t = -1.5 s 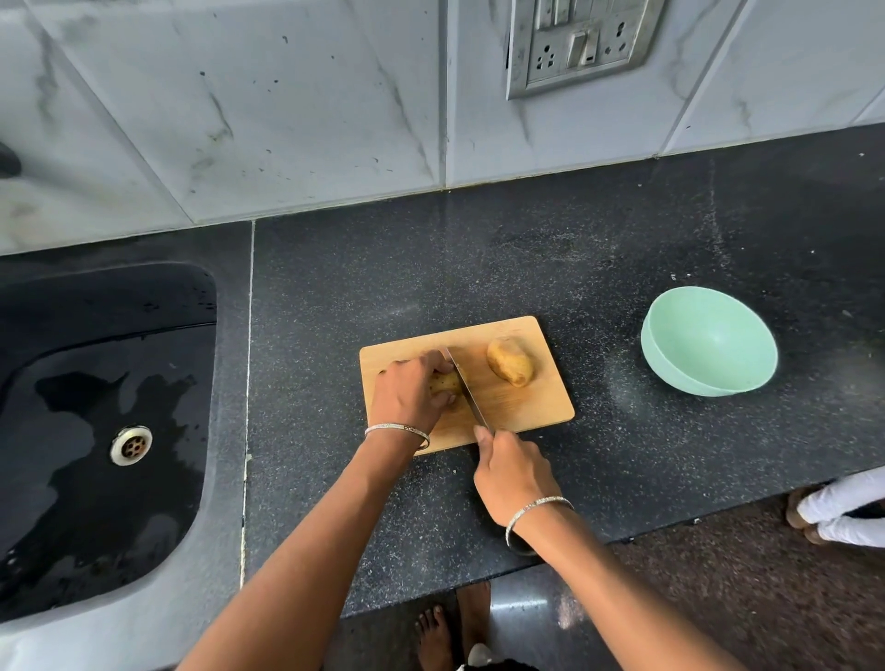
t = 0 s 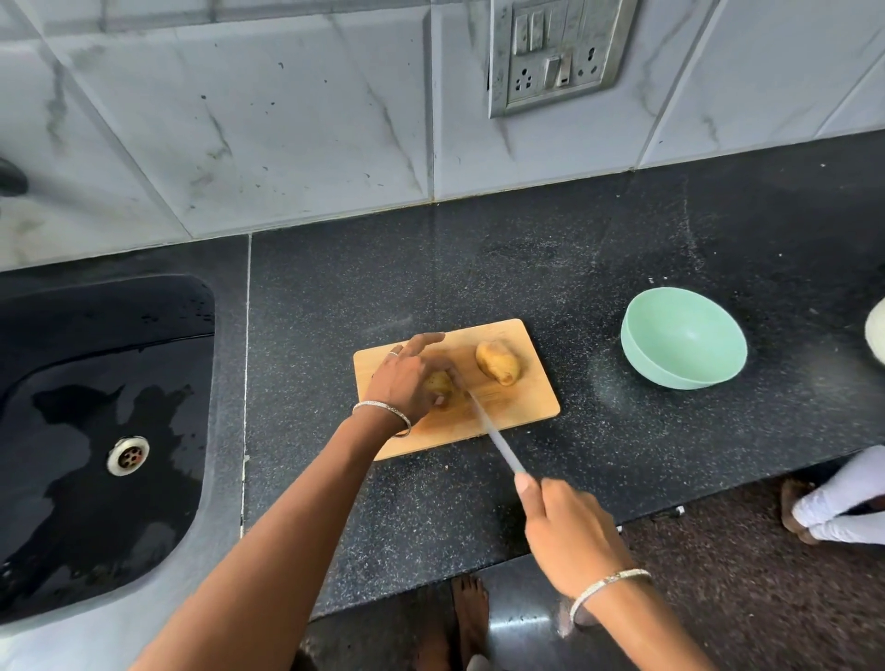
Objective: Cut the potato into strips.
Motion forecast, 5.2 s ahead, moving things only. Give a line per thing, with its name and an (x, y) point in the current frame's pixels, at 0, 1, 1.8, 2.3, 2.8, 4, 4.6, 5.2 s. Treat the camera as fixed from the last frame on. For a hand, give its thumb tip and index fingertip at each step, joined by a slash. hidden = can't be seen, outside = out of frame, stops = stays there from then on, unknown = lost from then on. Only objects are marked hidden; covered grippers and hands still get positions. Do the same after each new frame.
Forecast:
steel kitchen knife: (506, 452) (463, 398) (455, 396) (460, 409) (474, 433) (449, 392) (457, 414) (469, 441)
left hand: (438, 397)/(456, 379) (441, 401)/(434, 372) (438, 400)/(434, 377) (431, 383)/(445, 378) (432, 388)/(457, 382) (426, 398)/(430, 375) (428, 397)/(445, 367) (431, 394)/(455, 391)
right hand: (522, 466)/(531, 509) (476, 412)/(480, 448) (462, 411)/(468, 439) (459, 409)/(470, 433) (475, 446)/(486, 471) (450, 400)/(457, 424) (455, 419)/(468, 440) (471, 452)/(483, 473)

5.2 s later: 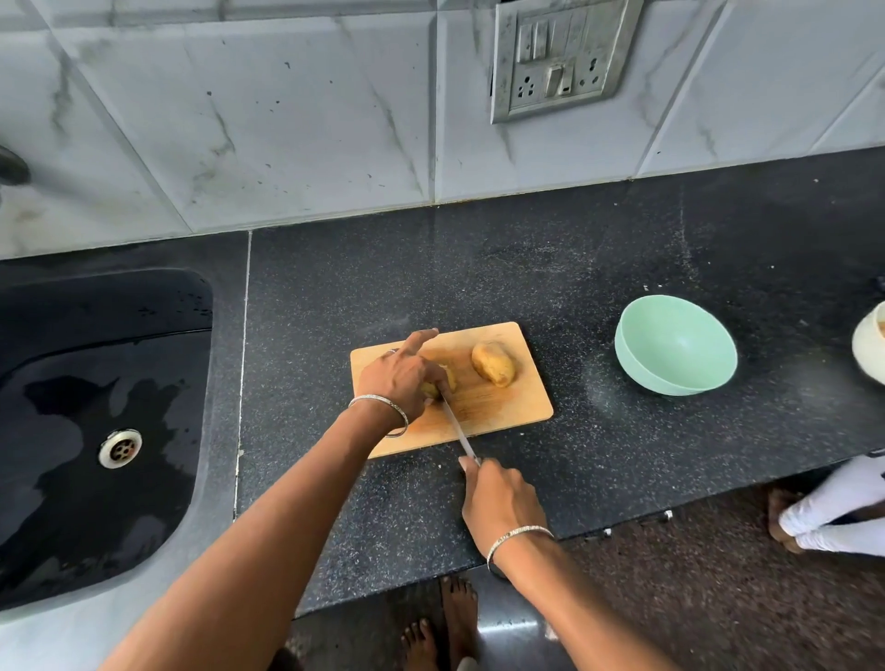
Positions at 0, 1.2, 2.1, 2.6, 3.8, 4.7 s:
steel kitchen knife: (463, 441) (447, 411) (444, 416) (445, 417) (459, 398) (431, 399)
left hand: (427, 393)/(450, 391) (432, 405)/(421, 380) (426, 402)/(421, 370) (420, 402)/(439, 382) (428, 402)/(416, 369) (417, 403)/(413, 385)
right hand: (465, 452)/(476, 473) (455, 428)/(461, 455) (441, 421)/(456, 437) (441, 423)/(454, 444) (466, 418)/(470, 444) (434, 417)/(443, 439)

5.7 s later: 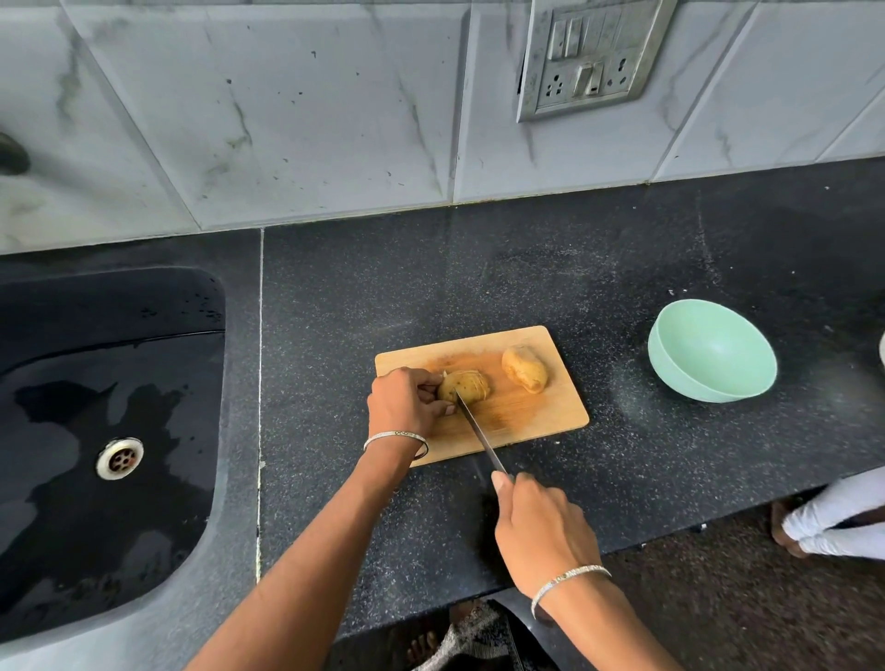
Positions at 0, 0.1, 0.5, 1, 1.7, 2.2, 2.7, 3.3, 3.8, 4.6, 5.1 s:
steel kitchen knife: (487, 447) (492, 435) (468, 422) (465, 413) (465, 418) (476, 436) (466, 422) (459, 417) (467, 426) (482, 413) (476, 418)
brownish potato: (463, 386) (462, 386) (462, 386) (462, 387) (463, 386) (465, 386) (463, 387) (463, 387) (463, 388) (483, 379) (483, 380)
left hand: (455, 411)/(443, 382) (457, 413)/(443, 384) (451, 405)/(444, 387) (447, 403)/(444, 389) (428, 404)/(442, 398) (437, 403)/(444, 395) (442, 407)/(443, 392) (439, 406)/(442, 392) (435, 405)/(442, 391) (449, 394)/(446, 389) (447, 402)/(447, 388)
right hand: (501, 463)/(509, 496) (502, 452)/(509, 484) (475, 439)/(486, 456) (473, 433)/(484, 451) (468, 431)/(482, 444) (487, 456)/(494, 481) (475, 442)/(484, 458) (465, 433)/(478, 448) (474, 442)/(484, 463) (491, 432)/(498, 452) (487, 437)/(488, 461)

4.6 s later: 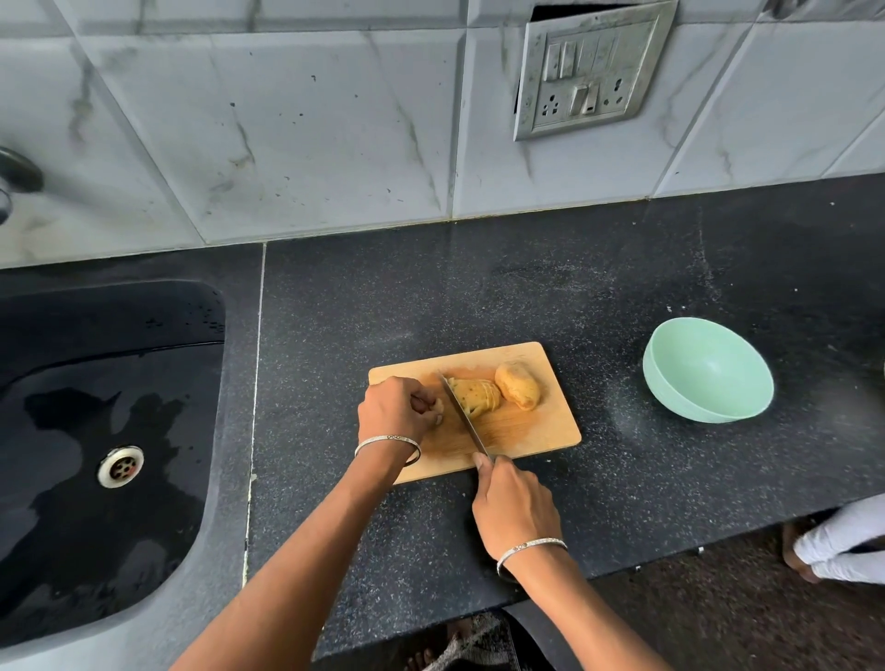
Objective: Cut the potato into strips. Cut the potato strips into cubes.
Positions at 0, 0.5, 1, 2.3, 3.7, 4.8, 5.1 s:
steel kitchen knife: (472, 430) (466, 436) (461, 438) (469, 432) (475, 406) (479, 393) (470, 407)
left hand: (440, 410)/(436, 405) (438, 418)/(439, 405) (436, 412)/(436, 402) (412, 410)/(407, 410) (461, 414)/(456, 387) (458, 414)/(452, 389) (449, 423)/(445, 392)
right hand: (479, 450)/(488, 470) (475, 455)/(478, 479) (469, 456)/(476, 477) (478, 453)/(484, 481) (485, 431)/(488, 467) (489, 416)/(490, 455) (479, 429)/(482, 465)

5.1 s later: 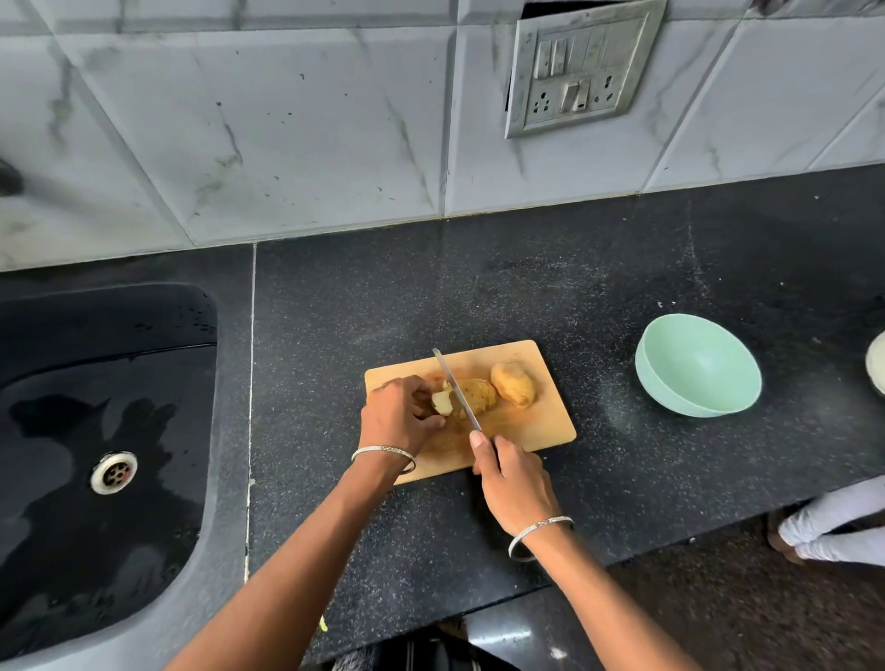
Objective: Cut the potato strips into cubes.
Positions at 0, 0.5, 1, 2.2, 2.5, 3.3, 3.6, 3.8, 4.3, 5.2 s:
steel kitchen knife: (467, 408) (462, 428) (465, 431) (458, 431) (454, 423) (459, 431) (456, 438) (454, 436) (447, 433) (448, 440)
left hand: (447, 423)/(442, 393) (442, 424)/(437, 399) (442, 424)/(440, 396) (442, 423)/(432, 397) (438, 422)/(430, 397) (440, 427)/(428, 398) (437, 424)/(427, 401) (437, 422)/(428, 404) (428, 422)/(429, 412) (409, 412)/(415, 407)
right hand: (476, 429)/(480, 464) (471, 451)/(475, 481) (474, 452)/(478, 482) (468, 451)/(471, 486) (459, 441)/(463, 470) (471, 452)/(477, 480) (465, 453)/(471, 484) (463, 454)/(471, 479) (452, 449)/(461, 469) (462, 461)/(471, 489)

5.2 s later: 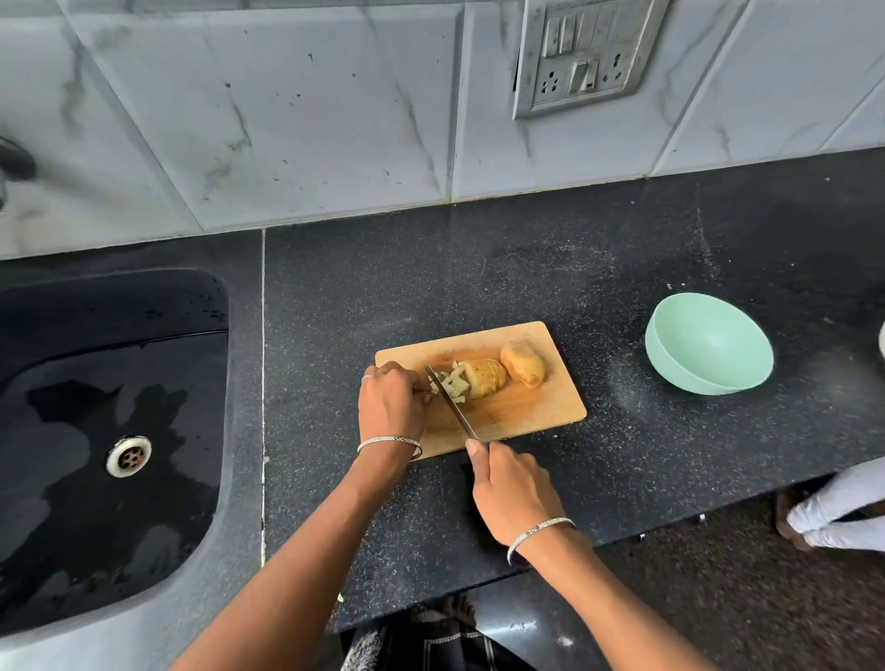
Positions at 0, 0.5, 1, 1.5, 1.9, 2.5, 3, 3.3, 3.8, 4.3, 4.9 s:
steel kitchen knife: (459, 416) (453, 419) (460, 426) (495, 413) (493, 411) (467, 419) (468, 406) (479, 399) stops
left hand: (420, 391)/(425, 386) (411, 391)/(423, 392) (416, 387)/(412, 397) (475, 391)/(458, 367) (452, 387)/(446, 382) (399, 380)/(418, 371) (406, 381)/(428, 367) (422, 374)/(441, 360) (446, 370)/(453, 354) (434, 359)/(449, 357) (444, 359)/(445, 364)
right hand: (474, 436)/(482, 464) (466, 439)/(474, 462) (474, 446)/(485, 475) (507, 431)/(514, 455) (509, 433)/(517, 462) (479, 439)/(488, 476) (479, 427)/(484, 464) (490, 421)/(490, 456) stops

